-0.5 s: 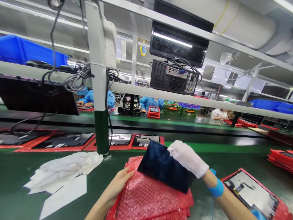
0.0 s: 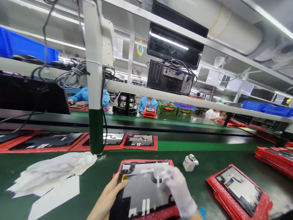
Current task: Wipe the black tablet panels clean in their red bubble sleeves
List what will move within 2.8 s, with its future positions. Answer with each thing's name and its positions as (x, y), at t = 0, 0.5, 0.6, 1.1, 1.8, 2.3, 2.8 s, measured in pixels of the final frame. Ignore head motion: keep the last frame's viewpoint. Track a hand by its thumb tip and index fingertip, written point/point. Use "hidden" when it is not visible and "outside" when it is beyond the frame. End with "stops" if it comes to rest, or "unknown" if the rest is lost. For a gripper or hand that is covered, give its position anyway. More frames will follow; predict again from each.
white wiping cloth: (169, 157) (169, 166) (157, 167) (145, 185) (175, 181) (186, 173) (115, 179)
black tablet panel in red sleeve: (142, 194) (145, 190) (142, 191) (145, 189) (147, 188) (158, 138) (156, 139)
left hand: (127, 178)/(126, 168) (126, 177)/(125, 167) (128, 177)/(126, 166) (129, 177)/(128, 166) (130, 175)/(129, 166) (150, 128)/(149, 128) (136, 140)/(133, 140)

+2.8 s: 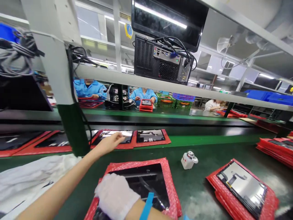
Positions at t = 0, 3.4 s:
white wiping cloth: (102, 185) (158, 185)
black tablet panel in red sleeve: (137, 189) (131, 198)
left hand: (126, 139)/(123, 139) (114, 179)/(109, 189)
right hand: (112, 186)/(114, 186) (160, 183)/(158, 185)

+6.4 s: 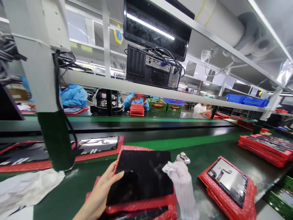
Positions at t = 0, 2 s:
white wiping cloth: (170, 169) (109, 194)
black tablet panel in red sleeve: (141, 177) (125, 143)
left hand: (125, 168)/(124, 157) (102, 183)/(96, 183)
right hand: (170, 168)/(164, 170) (119, 189)/(117, 187)

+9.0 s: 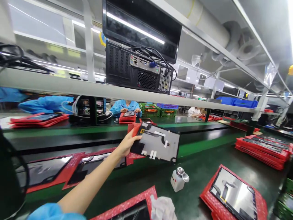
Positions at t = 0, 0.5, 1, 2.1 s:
black tablet panel in red sleeve: (156, 142) (144, 152) (129, 167) (129, 167)
left hand: (144, 135)/(143, 127) (138, 142)/(137, 141) outside outside

